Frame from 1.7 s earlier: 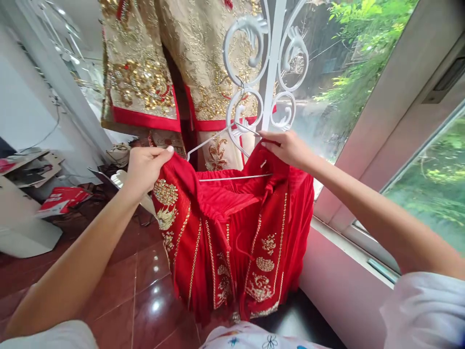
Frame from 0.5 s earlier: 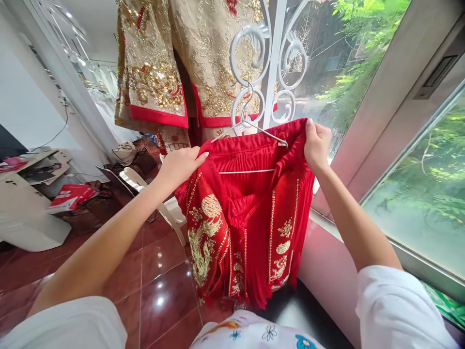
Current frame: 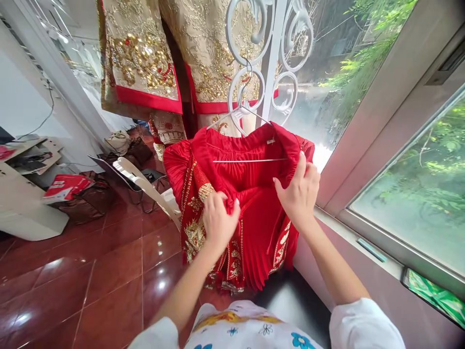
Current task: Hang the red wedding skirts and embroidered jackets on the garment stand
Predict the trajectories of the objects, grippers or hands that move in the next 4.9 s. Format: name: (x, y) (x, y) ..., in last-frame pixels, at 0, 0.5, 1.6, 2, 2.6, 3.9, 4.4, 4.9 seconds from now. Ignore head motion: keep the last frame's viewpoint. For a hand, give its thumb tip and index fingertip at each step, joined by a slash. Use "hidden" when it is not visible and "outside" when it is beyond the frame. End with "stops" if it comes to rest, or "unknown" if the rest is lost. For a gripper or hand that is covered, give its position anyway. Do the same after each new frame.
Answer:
red pleated skirt with gold embroidery: (240, 213) (240, 211) (246, 209) (243, 203) (256, 210) (220, 199) (234, 201) (240, 198)
left hand: (235, 202)/(228, 199) (229, 207)/(231, 213) (261, 164)/(270, 162) unknown
right hand: (281, 176)/(301, 154) (306, 173)/(315, 156) (350, 118)/(353, 121) (264, 180)/(273, 160) (248, 113)/(246, 113) (242, 115)/(237, 118) (247, 120)/(238, 111) (261, 197)/(272, 192)

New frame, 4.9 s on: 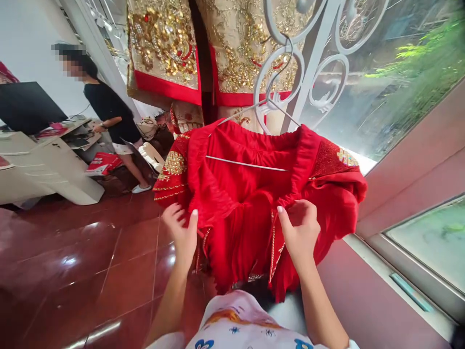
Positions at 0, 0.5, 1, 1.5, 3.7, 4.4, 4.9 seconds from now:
red pleated skirt with gold embroidery: (254, 208) (259, 214) (260, 207) (260, 213) (266, 214) (263, 215) (265, 222)
left hand: (199, 216)/(186, 210) (236, 248)/(244, 247) (253, 260)/(256, 261) (255, 262)/(256, 270) (144, 155)/(135, 171) (241, 178)/(242, 167) (253, 166)/(250, 164)
right hand: (280, 212)/(293, 206) (259, 233)/(260, 246) (258, 240)/(250, 245) (246, 245)/(247, 255) (385, 171)/(380, 179) (292, 167)/(283, 156) (307, 174)/(304, 177)

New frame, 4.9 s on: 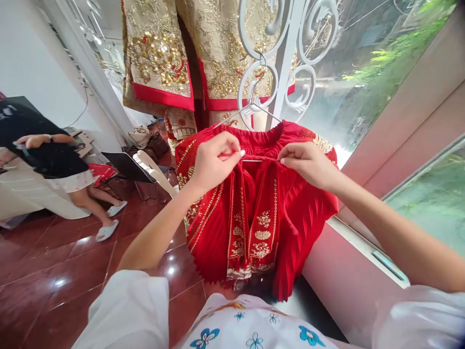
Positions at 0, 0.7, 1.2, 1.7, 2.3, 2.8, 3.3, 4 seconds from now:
red pleated skirt with gold embroidery: (256, 206) (260, 209) (259, 210) (258, 207) (258, 202) (255, 201) (255, 189) (257, 192)
left hand: (242, 157)/(240, 155) (236, 131)/(236, 136) (271, 142)/(262, 144) (259, 145)/(260, 146) (251, 143)/(248, 145) (245, 144)/(237, 144) (256, 197)/(254, 189) (246, 206)/(248, 199)
right hand: (288, 162)/(285, 164) (297, 163)/(296, 170) (268, 140)/(260, 135) (265, 137)/(259, 142) (278, 140)/(272, 139) (284, 152)/(286, 148) (284, 193)/(278, 191) (271, 205)/(267, 205)

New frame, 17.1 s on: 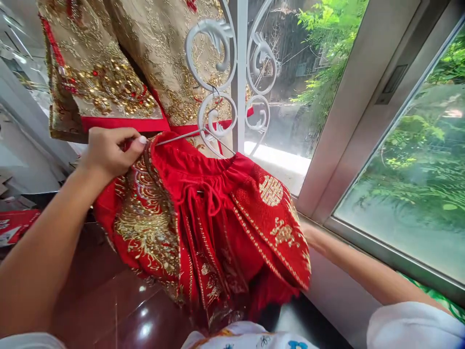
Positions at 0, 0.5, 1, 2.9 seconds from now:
red jacket with gold embroidery: hidden (153, 225) (176, 219) (215, 208)

